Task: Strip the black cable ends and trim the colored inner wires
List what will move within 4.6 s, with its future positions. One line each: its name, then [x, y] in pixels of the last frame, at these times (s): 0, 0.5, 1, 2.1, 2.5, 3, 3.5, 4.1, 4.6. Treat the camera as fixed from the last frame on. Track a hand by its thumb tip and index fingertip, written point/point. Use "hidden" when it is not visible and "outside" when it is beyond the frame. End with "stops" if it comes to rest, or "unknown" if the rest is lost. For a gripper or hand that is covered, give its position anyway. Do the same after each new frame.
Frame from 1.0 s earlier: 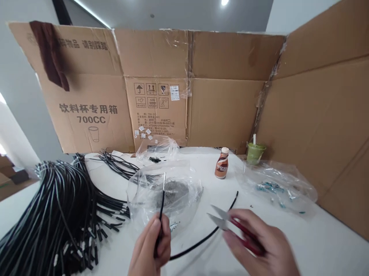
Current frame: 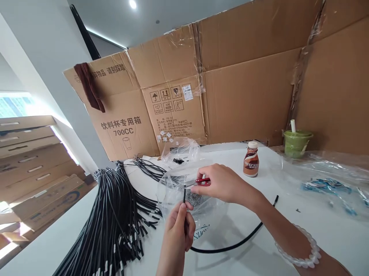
red-handled thread snips: [200, 182] [209, 172] [205, 174] [191, 193] [203, 194] [207, 195] [204, 190] [201, 188] [204, 190]
single black cable: [216, 251] [221, 232] [230, 226] [234, 246] [246, 254] [254, 240] [252, 238] [251, 238] [240, 242]
left hand: [188, 200]/[192, 210] [185, 191]/[190, 200] [188, 189]/[194, 196] [181, 212]/[177, 224] [189, 216]/[193, 214] [193, 194]/[196, 214] [192, 189]/[197, 209] [194, 190]/[199, 204] [193, 194]/[197, 198]
right hand: [193, 191]/[202, 189] [201, 176]/[208, 181] [198, 177]/[205, 183] [188, 196]/[199, 201] [198, 197]/[209, 202] [200, 196]/[209, 202] [197, 192]/[208, 197] [195, 192]/[208, 195] [198, 193]/[206, 194]

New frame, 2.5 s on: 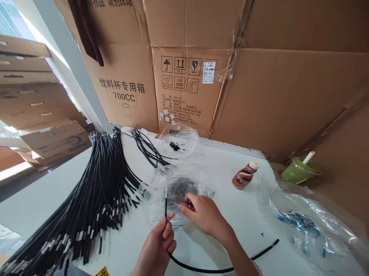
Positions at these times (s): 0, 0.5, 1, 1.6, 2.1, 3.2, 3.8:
red-handled thread snips: [186, 203] [190, 205] [188, 199] [186, 193] [189, 192] [187, 185] [184, 185]
single black cable: [205, 271] [216, 274] [215, 274] [214, 268] [204, 258] [204, 257] [203, 260]
left hand: [168, 217]/[171, 218] [176, 210]/[174, 221] [176, 208]/[176, 217] [178, 201]/[179, 213] [177, 197]/[179, 204] [173, 194]/[173, 201] [175, 195]/[171, 203]
right hand: [181, 206]/[189, 213] [183, 204]/[189, 212] [181, 200]/[190, 207] [180, 196]/[191, 202] [182, 194]/[189, 196] [184, 188]/[191, 189] [176, 189]/[186, 192]

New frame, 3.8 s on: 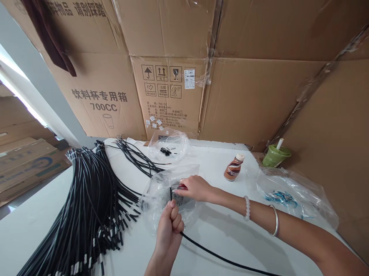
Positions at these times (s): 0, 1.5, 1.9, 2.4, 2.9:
red-handled thread snips: [181, 187] [181, 189] [181, 191] [181, 193] [203, 207]
single black cable: [210, 252] [203, 252] [204, 257] [197, 259] [190, 264]
left hand: [175, 198]/[171, 208] [170, 200]/[172, 208] [172, 201]/[177, 207] [173, 203]/[178, 206] [168, 208]/[172, 215]
right hand: [175, 192]/[185, 193] [179, 194]/[186, 191] [177, 195]/[185, 193] [181, 197]/[186, 194] [199, 208]/[214, 216]

